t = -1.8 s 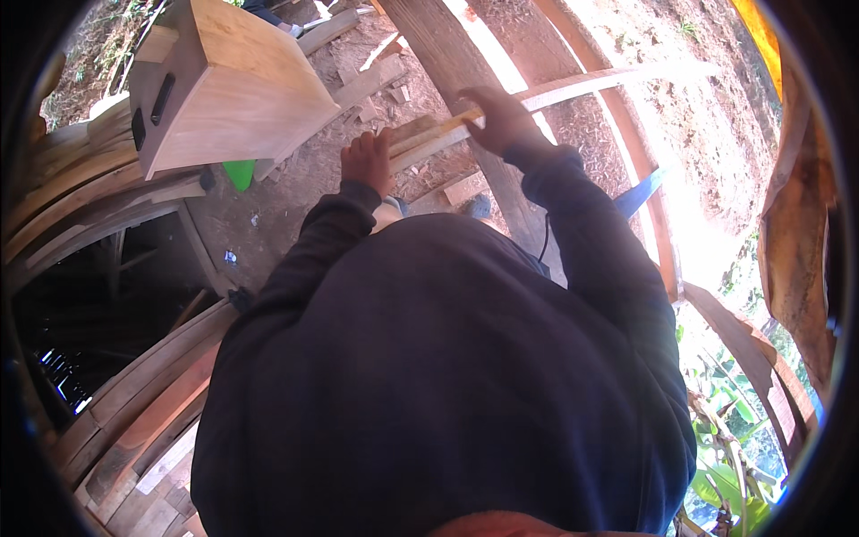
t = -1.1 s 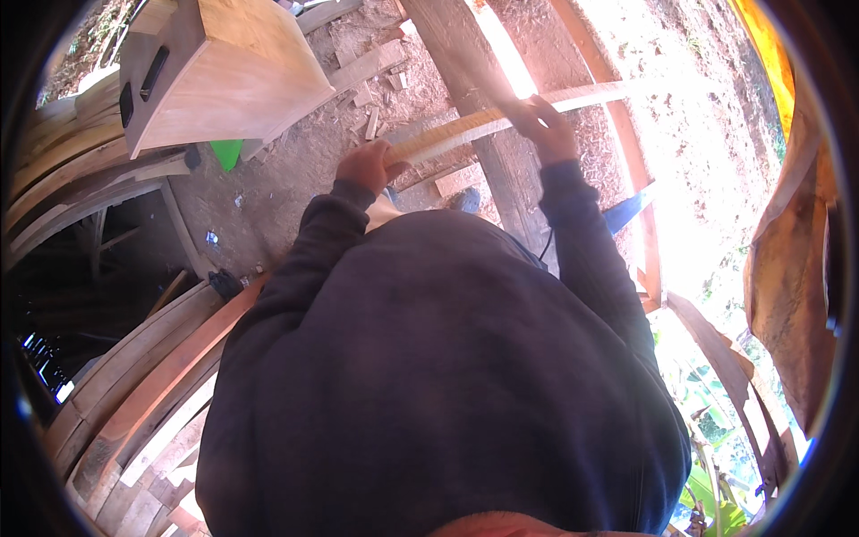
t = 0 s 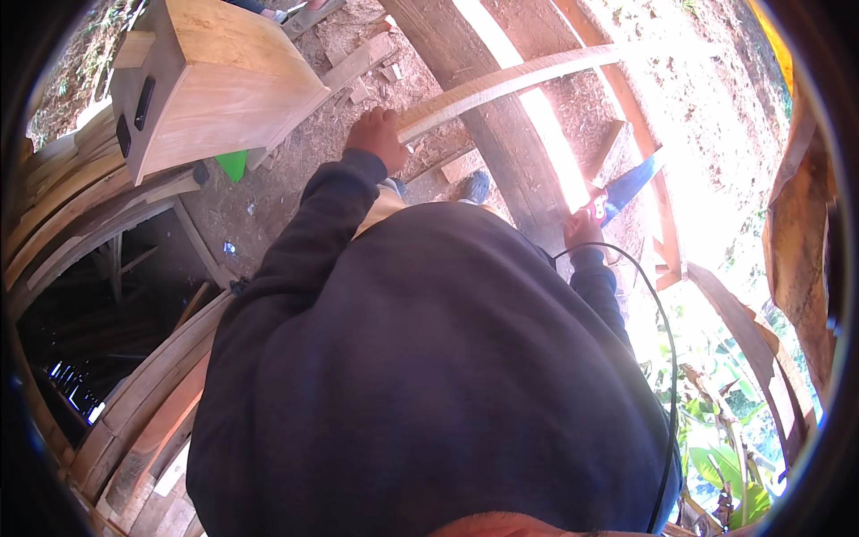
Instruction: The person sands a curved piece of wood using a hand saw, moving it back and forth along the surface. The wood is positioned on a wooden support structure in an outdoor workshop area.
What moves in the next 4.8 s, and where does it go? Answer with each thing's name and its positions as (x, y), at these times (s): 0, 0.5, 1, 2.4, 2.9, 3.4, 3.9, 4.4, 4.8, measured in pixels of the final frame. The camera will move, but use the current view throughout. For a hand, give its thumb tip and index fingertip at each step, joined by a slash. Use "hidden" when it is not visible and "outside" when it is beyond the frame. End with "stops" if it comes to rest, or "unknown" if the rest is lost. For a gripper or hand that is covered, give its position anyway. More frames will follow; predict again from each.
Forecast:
long pale wooden strip: (532, 72) (543, 67) (542, 75) (509, 88) (507, 88) (513, 83) (515, 75) (518, 77) (529, 73)
hand saw with red handle: (619, 195) (624, 194) (699, 216) (435, 131) (464, 125) (419, 99) (431, 99) (449, 110) (432, 93)
left hand: (400, 143)/(394, 115) (415, 135)/(425, 105) (423, 150)/(428, 125) (436, 142)/(437, 119) (435, 139)/(437, 117) (433, 132)/(439, 108) (425, 121)/(428, 96) (428, 124)/(427, 106) (427, 124)/(425, 107)
right hand: (566, 224)/(575, 218) (578, 222)/(587, 207) (694, 256)/(702, 244) (501, 158)/(505, 152) (535, 156)/(529, 157) (489, 125)/(491, 130) (496, 139)/(491, 136) (511, 149)/(508, 150) (483, 144)/(477, 142)

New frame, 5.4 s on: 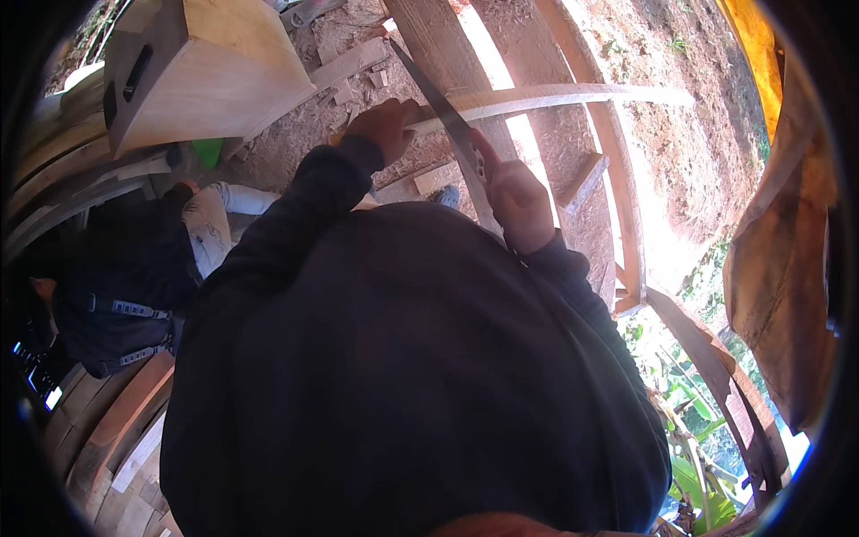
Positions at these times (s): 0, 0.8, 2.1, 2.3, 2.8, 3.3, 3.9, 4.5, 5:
long pale wooden strip: (523, 98) (539, 93) (499, 100) (504, 98) (511, 101) (518, 96) (558, 97) (543, 99) (537, 107)
hand saw with red handle: (450, 118) (636, 178) (609, 274) (609, 274) (609, 274) (609, 274) (609, 274) (602, 259) (641, 233)
left hand: (411, 128)/(411, 111) (404, 131)/(416, 106) (398, 140)/(407, 110) (397, 139)/(406, 110) (399, 144)/(408, 114) (400, 135)/(408, 103) (405, 141)/(412, 110) (407, 141)/(414, 113) (413, 162)/(419, 135)
right hand: (492, 168)/(486, 168) (604, 214)/(607, 202) (508, 267)/(502, 263) (475, 279)/(476, 280) (480, 339)/(477, 335) (500, 337)/(499, 332) (746, 188)/(738, 176) (537, 258)/(557, 247) (630, 248)/(651, 230)

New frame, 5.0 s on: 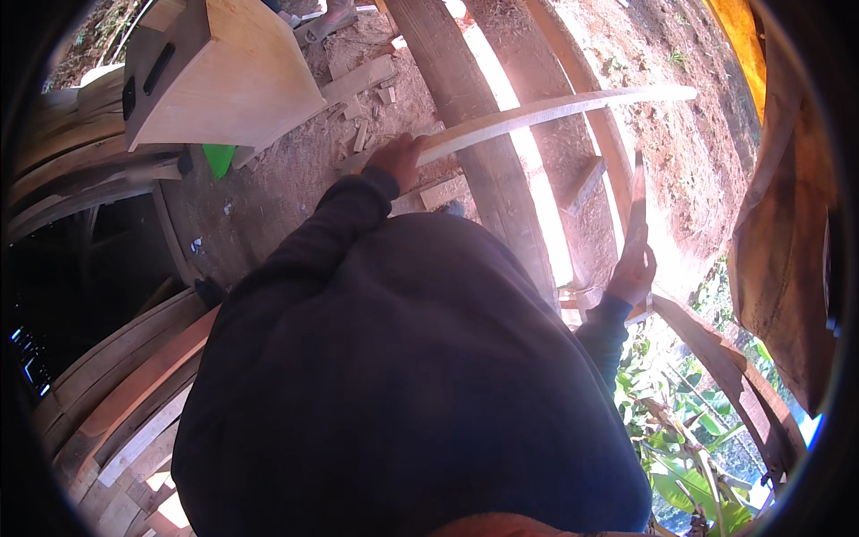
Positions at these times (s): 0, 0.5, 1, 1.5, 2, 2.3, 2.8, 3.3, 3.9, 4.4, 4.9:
long pale wooden strip: (534, 113) (521, 120) (515, 121) (516, 118) (510, 118) (512, 120) (514, 116) (519, 112) stops
hand saw with red handle: (638, 215) (451, 134) (415, 149) (414, 142) (404, 146) (392, 126) (408, 131) (411, 126) (406, 113) (438, 141) (444, 131)
left hand: (417, 167)/(423, 141) (430, 170)/(416, 154) (421, 169)/(413, 159) (409, 149)/(407, 147) (410, 150)/(409, 148) (411, 154)/(410, 152) (408, 149)/(407, 146) (407, 149)/(405, 140) (404, 140)/(403, 126) (413, 164)/(408, 168) (413, 167)/(406, 168)
right hand: (630, 247)/(650, 228) (509, 195)/(509, 167) (511, 218)/(503, 192) (512, 218)/(507, 213) (505, 221)/(504, 216) (470, 178)/(468, 175) (491, 196)/(488, 194) (505, 198)/(498, 188) (512, 222)/(506, 198) (517, 253)/(514, 244) (516, 239)/(511, 235)

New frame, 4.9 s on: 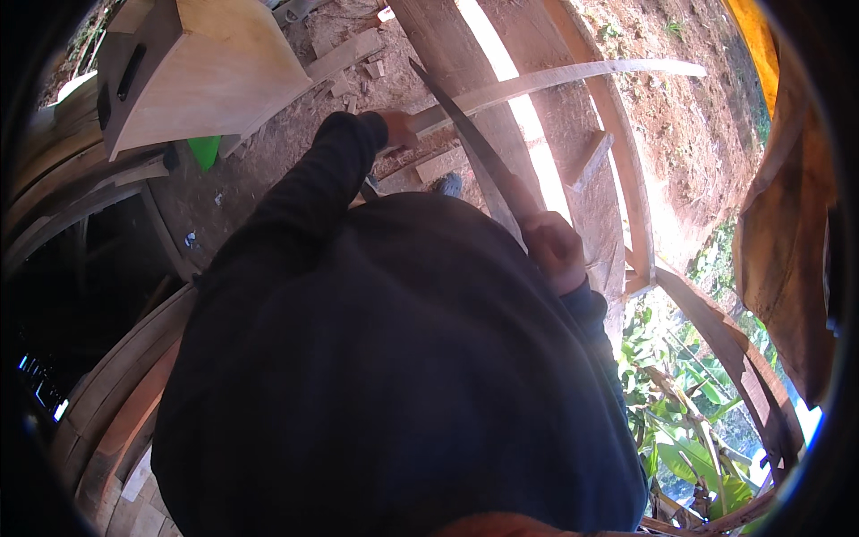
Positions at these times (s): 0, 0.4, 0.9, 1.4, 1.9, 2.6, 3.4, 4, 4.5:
hand saw with red handle: (474, 138) (460, 113) (465, 124) (463, 117) (448, 93) (464, 113) (561, 106) (486, 119) (480, 122)
left hand: (411, 146)/(402, 147) (403, 133)/(396, 135) (401, 132)/(398, 135) (400, 130)/(390, 133) (405, 136)/(399, 141) (404, 126)/(395, 127) (402, 120)/(396, 103) (420, 126)/(404, 112) (422, 135)/(405, 119)
right hand: (526, 224)/(521, 220) (506, 196)/(500, 191) (510, 212)/(504, 209) (501, 202)/(497, 194) (485, 165)/(478, 158) (500, 186)/(497, 182) (585, 192)/(589, 158) (537, 194)/(532, 179) (530, 199)/(524, 187)

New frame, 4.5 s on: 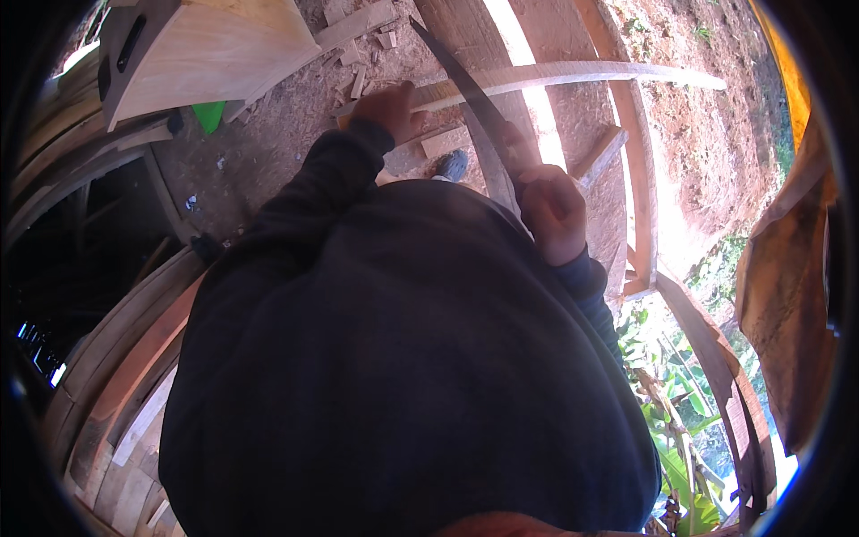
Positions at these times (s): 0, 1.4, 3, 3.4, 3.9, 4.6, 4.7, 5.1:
long pale wooden strip: (540, 74) (537, 59) (524, 58) (532, 62) (539, 67) (535, 65) stops
hand saw with red handle: (482, 106) (478, 104) (525, 80) (461, 76) (492, 85) (467, 81) (464, 78) (454, 78)
left hand: (424, 113)/(407, 96) (405, 99)/(391, 104) (406, 92)/(400, 94) (406, 104)/(396, 106) (411, 117)/(404, 118) (408, 112)/(401, 114) (409, 113)/(401, 116) (419, 120)/(409, 126)
right hand: (530, 193)/(524, 180) (511, 197)/(507, 199) (555, 177)/(558, 151) (505, 148)/(501, 107) (528, 142)/(534, 106) (507, 144)/(505, 136) (507, 143)/(505, 138) (493, 138)/(490, 134)

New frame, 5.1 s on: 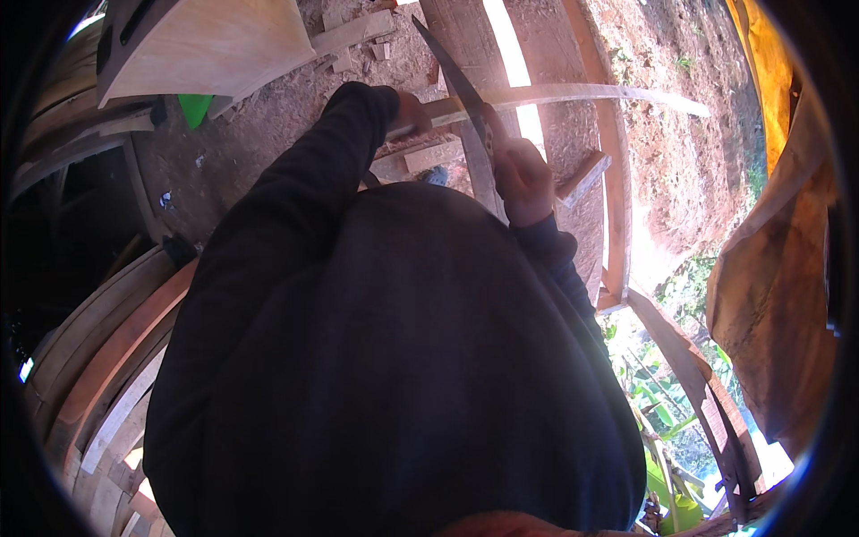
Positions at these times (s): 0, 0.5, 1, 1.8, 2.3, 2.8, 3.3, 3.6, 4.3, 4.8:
hand saw with red handle: (467, 95) (467, 99) (458, 81) (478, 117) (475, 111) (466, 93) (490, 104) (471, 100) (471, 114) (471, 113)
left hand: (421, 132)/(410, 137) (418, 123)/(406, 128) (410, 121)/(397, 125) (413, 118)/(406, 120) (415, 121)/(406, 123) (421, 135)/(408, 139) (417, 116)/(411, 116) (418, 111)/(412, 107) (416, 109)/(417, 103) (418, 102)/(417, 99)
right hand: (498, 156)/(495, 152) (504, 162)/(500, 161) (491, 150)/(485, 148) (515, 211)/(511, 208) (510, 194)/(502, 190) (497, 143)/(489, 139) (534, 197)/(526, 186) (518, 184)/(510, 174) (511, 176)/(502, 167) (517, 184)/(508, 175)

